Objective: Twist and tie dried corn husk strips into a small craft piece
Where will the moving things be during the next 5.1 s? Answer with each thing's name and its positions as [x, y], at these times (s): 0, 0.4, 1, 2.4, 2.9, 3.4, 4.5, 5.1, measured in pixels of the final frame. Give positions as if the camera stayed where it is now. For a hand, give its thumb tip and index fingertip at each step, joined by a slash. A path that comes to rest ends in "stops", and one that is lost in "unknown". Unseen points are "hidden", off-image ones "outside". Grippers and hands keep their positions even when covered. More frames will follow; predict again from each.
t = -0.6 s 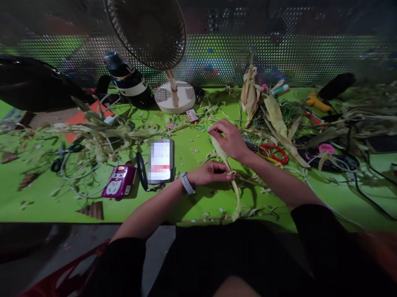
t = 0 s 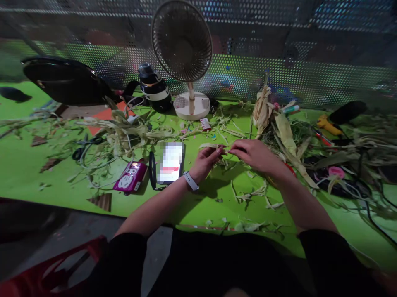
dried corn husk strip craft piece: [224, 151] [217, 144] [216, 146] [220, 147] [219, 150] [224, 154] [225, 152] [228, 157]
left hand: [222, 151]/[222, 148] [215, 145]/[215, 140] [213, 143]/[213, 137] [219, 148]/[221, 151] [223, 150]/[218, 158] [228, 158]/[229, 164] [224, 153]/[224, 159] [228, 159]/[228, 167]
right hand: [230, 151]/[229, 154] [224, 150]/[226, 149] [222, 155]/[226, 160] [224, 144]/[224, 146] [222, 147]/[223, 153] [224, 143]/[222, 145] [231, 134]/[229, 146] [227, 137]/[227, 146]

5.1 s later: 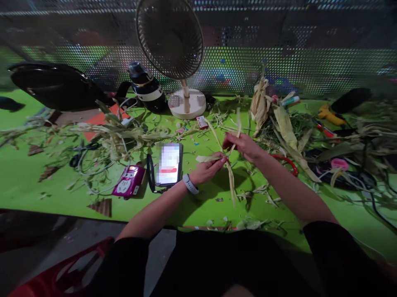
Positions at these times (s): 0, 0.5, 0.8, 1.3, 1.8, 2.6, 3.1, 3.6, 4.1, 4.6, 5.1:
dried corn husk strip craft piece: [226, 156] [224, 156] [223, 155] [218, 157] [220, 153] [220, 149] [219, 147] [222, 149] [225, 153] [228, 159] [212, 143]
right hand: [224, 135]/[224, 144] [215, 144]/[218, 149] [220, 137]/[223, 139] [211, 156]/[210, 157] [226, 135]/[230, 127] [224, 144]/[231, 151] [225, 137]/[228, 150] [223, 138]/[225, 142] [222, 141]/[218, 144] [215, 148]/[218, 151] [237, 127]/[238, 136]

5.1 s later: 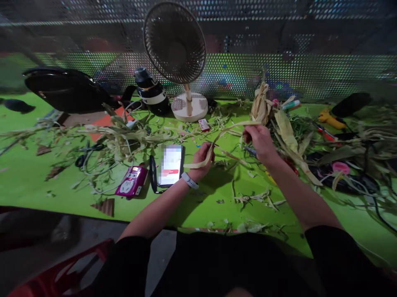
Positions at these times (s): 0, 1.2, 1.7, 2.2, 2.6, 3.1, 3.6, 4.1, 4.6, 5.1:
dried corn husk strip craft piece: [214, 145] [214, 154] [219, 151] [218, 151] [216, 153] [221, 149] [215, 145] [215, 146] [214, 150] [213, 149]
left hand: [215, 148]/[214, 151] [217, 152]/[220, 153] [219, 152]/[217, 158] [216, 150]/[217, 155] [217, 151]/[217, 155] [221, 153]/[218, 163] [210, 145]/[212, 148] [214, 149]/[218, 149] [215, 149]/[215, 156] unknown
right hand: [238, 129]/[239, 139] [218, 158]/[227, 166] [220, 143]/[225, 147] [221, 145]/[223, 151] [216, 157]/[212, 152] [223, 143]/[224, 146] [220, 148]/[219, 146] [222, 148]/[219, 147] [218, 154]/[215, 155] [215, 165]/[213, 156]

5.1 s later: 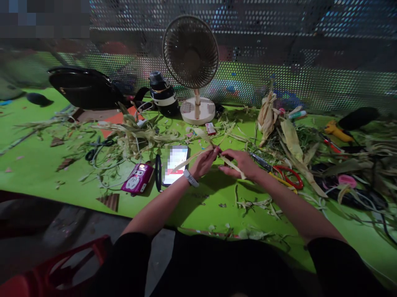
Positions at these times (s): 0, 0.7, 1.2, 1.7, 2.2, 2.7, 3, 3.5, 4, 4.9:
right hand: [220, 168]/[219, 159] [233, 142]/[232, 149] [223, 153]/[226, 158] [219, 162]/[221, 165] [219, 161]/[221, 165] [222, 163]/[221, 165] [228, 151]/[226, 146] [223, 159]/[222, 162] [227, 153]/[221, 151] [217, 164]/[215, 164]

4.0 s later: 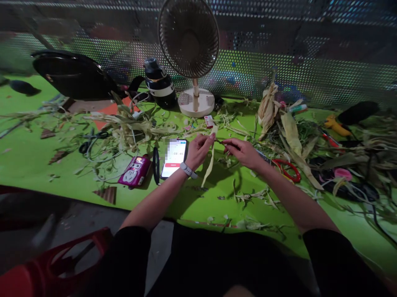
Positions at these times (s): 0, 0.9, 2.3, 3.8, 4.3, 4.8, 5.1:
dried corn husk strip craft piece: [214, 140] [214, 145] [219, 145] [221, 146] [225, 141] stops
left hand: [215, 136]/[211, 147] [217, 139]/[215, 140] [222, 143]/[217, 143] [223, 145]/[219, 143] [224, 148]/[223, 147] [223, 147]/[224, 148] [225, 150]/[225, 144]
right hand: [226, 147]/[220, 144] [216, 157]/[214, 157] [223, 153]/[221, 151] [225, 150]/[222, 149] [225, 145]/[228, 143] stops

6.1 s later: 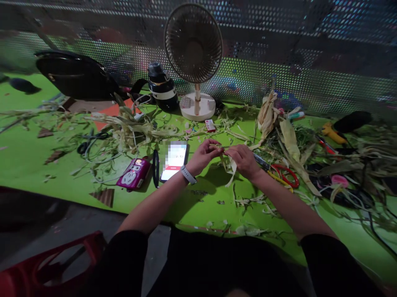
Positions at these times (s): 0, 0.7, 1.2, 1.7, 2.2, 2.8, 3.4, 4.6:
dried corn husk strip craft piece: [226, 156] [227, 150] [224, 146] [222, 145] [224, 150] [226, 154] stops
left hand: [224, 150]/[220, 146] [227, 151]/[225, 152] [223, 149]/[218, 150] [220, 147]/[215, 147] [222, 149]/[217, 150] [225, 154]/[217, 149] [226, 154]/[217, 150] [228, 159]/[218, 153]
right hand: [228, 155]/[224, 154] [229, 146]/[232, 149] [231, 143]/[232, 142] [233, 144]/[231, 141] [238, 156]/[230, 153] [232, 152]/[236, 160] [228, 152]/[231, 157] [227, 155]/[227, 157]

